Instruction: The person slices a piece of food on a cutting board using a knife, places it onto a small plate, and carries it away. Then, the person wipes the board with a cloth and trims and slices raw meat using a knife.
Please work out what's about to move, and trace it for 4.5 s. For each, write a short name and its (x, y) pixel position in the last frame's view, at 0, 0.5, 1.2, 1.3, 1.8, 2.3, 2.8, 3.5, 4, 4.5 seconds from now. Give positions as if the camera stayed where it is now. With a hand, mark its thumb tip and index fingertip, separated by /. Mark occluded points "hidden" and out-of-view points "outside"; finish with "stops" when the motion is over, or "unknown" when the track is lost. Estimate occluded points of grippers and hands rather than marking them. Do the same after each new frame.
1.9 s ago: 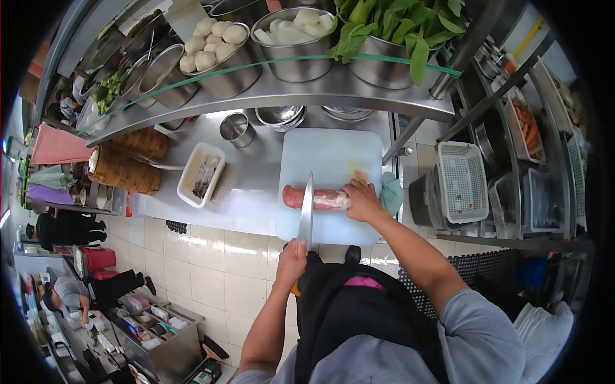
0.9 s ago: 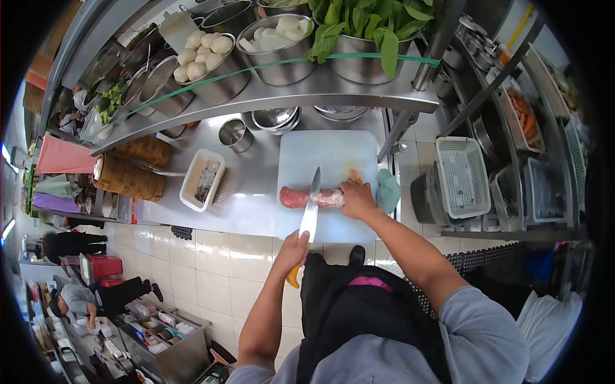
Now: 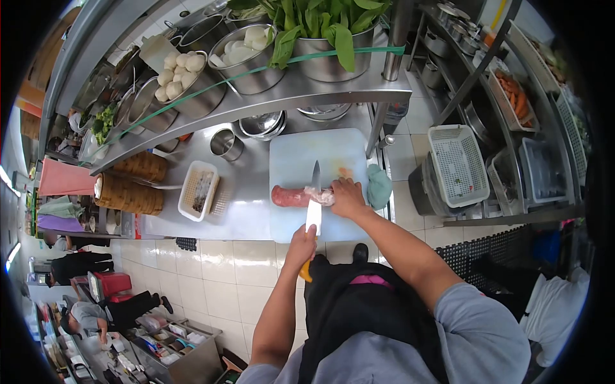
yellow-handled knife: (313, 217) (314, 219) (312, 215) (309, 220) (311, 223) (316, 213) (319, 210) (305, 225) (318, 207) (295, 206)
white strip of fat trimming: hidden hidden (328, 203) (328, 203) (328, 203) (328, 203) (328, 203) (328, 208) (322, 212) (321, 221)
left hand: (314, 222)/(315, 232) (314, 225)/(314, 233) (313, 224)/(310, 232) (308, 228)/(306, 235) (309, 232)/(307, 239) (315, 222)/(314, 229) (320, 217)/(320, 225) (296, 235)/(290, 238) (307, 214)/(301, 211) (286, 207)/(282, 201)
right hand: (337, 202)/(334, 188) (342, 203)/(345, 187) (340, 211)/(341, 190) (341, 211)/(342, 190) (342, 207)/(341, 187) (341, 209)/(341, 189) (340, 207)/(339, 190) (334, 214)/(337, 212) (327, 221)/(331, 220) (327, 228)/(329, 230)

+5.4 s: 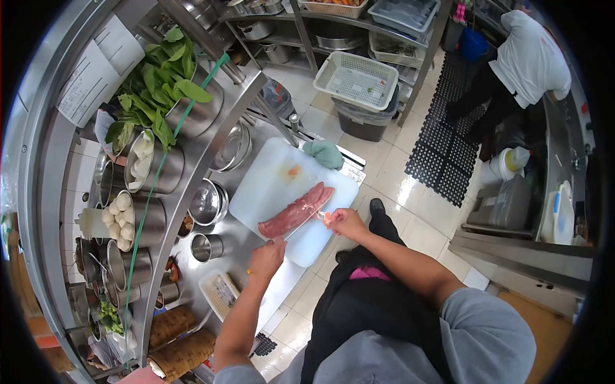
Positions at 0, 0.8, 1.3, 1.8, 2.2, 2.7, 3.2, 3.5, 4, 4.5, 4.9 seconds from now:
yellow-handled knife: (288, 237) (299, 230) (298, 237) (284, 242) (281, 257) (312, 262) (320, 263) (320, 252) (306, 209) (299, 205) (291, 194)
long piece of raw meat: (297, 212) (297, 212) (297, 212) (297, 212) (297, 212) (297, 212) (278, 209) (279, 200) (281, 190) stops
white strip of fat trimming: (326, 217) (327, 215) (333, 207) (339, 197) (309, 183) hidden hidden hidden hidden hidden hidden
left hand: (285, 242)/(277, 241) (295, 239)/(288, 239) (293, 246)/(286, 247) (279, 254)/(273, 255) (282, 270)/(278, 275) (321, 270)/(326, 275) (331, 263)/(340, 263) (330, 254)/(339, 254) (313, 216)/(319, 223) (302, 212)/(307, 220) (293, 196)/(300, 206)
right hand: (326, 222)/(331, 220) (326, 221)/(332, 219) (333, 214)/(339, 212) (342, 201)/(347, 199) (316, 174)/(314, 172) (274, 79)/(277, 80) (298, 206)/(279, 202) (296, 191)/(274, 190) (294, 173)/(283, 170) (288, 174)/(285, 170) (292, 176)/(291, 173)

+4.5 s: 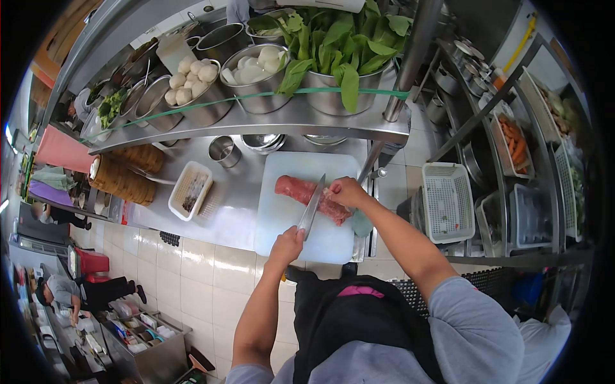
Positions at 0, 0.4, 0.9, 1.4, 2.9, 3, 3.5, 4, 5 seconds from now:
yellow-handled knife: (307, 220) (313, 209) (307, 219) (307, 223) (315, 232) (315, 235) (316, 237) (309, 243) (291, 243)
thin pink strip of meat trimming: (328, 192) (329, 195) hidden hidden (327, 212) (328, 212) (326, 211) (326, 215) (322, 219)
left hand: (301, 227)/(297, 233) (311, 213)/(306, 222) (306, 223)/(298, 234) (307, 225)/(298, 235) (313, 238)/(303, 242) (314, 240)/(304, 243) (314, 245)/(306, 248) (306, 252)/(299, 255) (285, 252)/(278, 253)
right hand: (329, 195)/(332, 189) (329, 199)/(332, 196) (328, 199)/(330, 200) (326, 201)/(328, 202) (327, 210)/(330, 210) (328, 210)/(331, 210) (328, 212)/(330, 212) (329, 218)/(331, 217) (327, 222)/(331, 223)

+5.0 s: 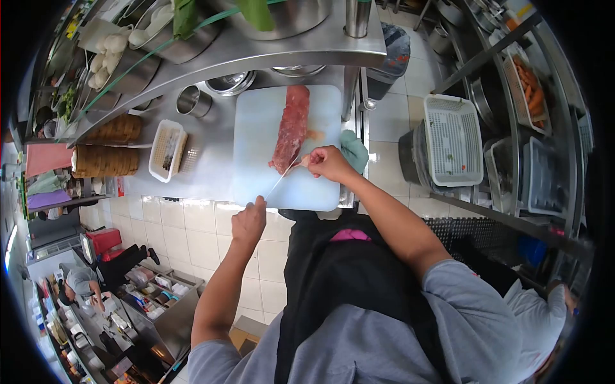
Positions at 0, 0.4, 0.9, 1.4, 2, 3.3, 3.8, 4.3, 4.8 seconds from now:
yellow-handled knife: (270, 191) (269, 184) (274, 177) (257, 194) (258, 205) (252, 213) (249, 221) (257, 213) (281, 212)
long piece of raw meat: (292, 129) (292, 129) (292, 129) (292, 129) (292, 129) (292, 129) (292, 129) (288, 129) (266, 119)
thin pink strip of meat trimming: (302, 161) (299, 169) (295, 171) (297, 173) (376, 129) hidden hidden hidden hidden
left hand: (264, 202)/(258, 204) (259, 194)/(256, 194) (259, 188)/(259, 186) (247, 204)/(241, 206) (257, 217)/(254, 219) (257, 226)/(262, 230) (255, 232)/(261, 236) (264, 225)/(257, 219) (280, 227)/(271, 217)
right hand: (308, 165)/(312, 165) (305, 176)/(310, 175) (302, 179)/(307, 178) (312, 183)/(315, 180) (397, 111)/(398, 111) (321, 162)/(321, 158) (383, 94)/(381, 85) (297, 134)/(279, 127) (265, 124)/(253, 110)

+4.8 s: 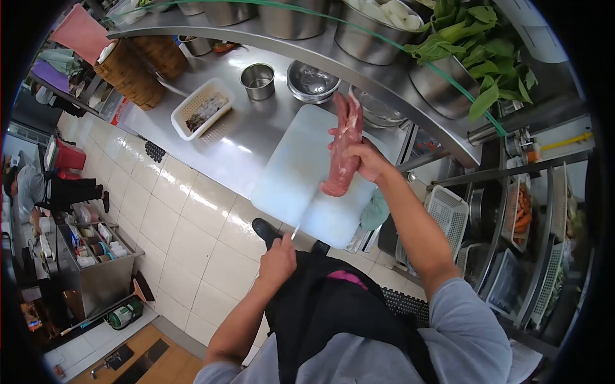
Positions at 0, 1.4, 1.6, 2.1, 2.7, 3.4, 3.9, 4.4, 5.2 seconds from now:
yellow-handled knife: (295, 231) (286, 161) (298, 152) (297, 152) (297, 152) (298, 155) (273, 169) (260, 191) (254, 202)
long piece of raw meat: (345, 146) (331, 180) (331, 180) (331, 180) (331, 180) (329, 179) (333, 183) (332, 185) (316, 168)
small steel bowl: (312, 80) (312, 80) (312, 80) (310, 92) (272, 84) (253, 135) stops
left hand: (290, 245)/(284, 232) (275, 191)/(276, 171) (280, 183)/(287, 161) (300, 99)/(302, 95) (262, 80)/(262, 83) (278, 184)/(279, 165) (264, 201)/(265, 176) (257, 220)/(253, 200) (253, 226)/(248, 213)
right hand: (346, 150)/(333, 130) (328, 119)/(334, 101) (315, 98)/(323, 90) (339, 95)/(340, 99) (321, 95)/(323, 100) (354, 183)/(357, 169) (331, 191)/(326, 171) (328, 191)/(329, 175) (323, 172)/(327, 160)

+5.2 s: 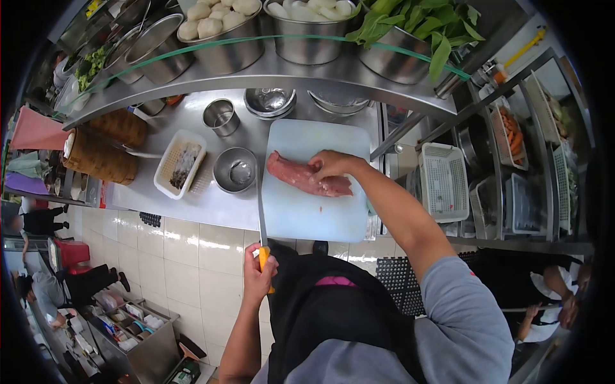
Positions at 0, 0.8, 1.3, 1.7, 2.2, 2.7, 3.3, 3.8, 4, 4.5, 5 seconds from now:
yellow-handled knife: (263, 232) (296, 217) (307, 227) (312, 216) (295, 218) (263, 239) (290, 248) (268, 241) (268, 246) (265, 244) (283, 237)
long piece of raw meat: (307, 178) (307, 181) (307, 177) (310, 176) (310, 176) (304, 173) (337, 141) stops
small slice of raw meat: hidden hidden hidden (336, 177) (358, 164) hidden hidden (295, 185) (292, 187) (285, 194) (288, 194)
left hand: (272, 255)/(262, 244) (295, 233)/(289, 234) (304, 236)/(299, 244) (309, 224)/(307, 233) (298, 226)/(297, 233) (265, 251)/(267, 260) (291, 265)/(285, 256) (269, 259)/(264, 256) (270, 262)/(269, 266) (267, 256)/(267, 263) (284, 249)/(283, 255)
right hand: (315, 179)/(313, 165) (330, 192)/(333, 182) (338, 181)/(339, 174) (335, 180)/(334, 176) (358, 163)/(357, 160) (300, 183)/(303, 164) (334, 144)/(341, 127) (310, 179)/(309, 170) (299, 186)/(295, 180) (292, 211)/(285, 193) (294, 208)/(289, 184)

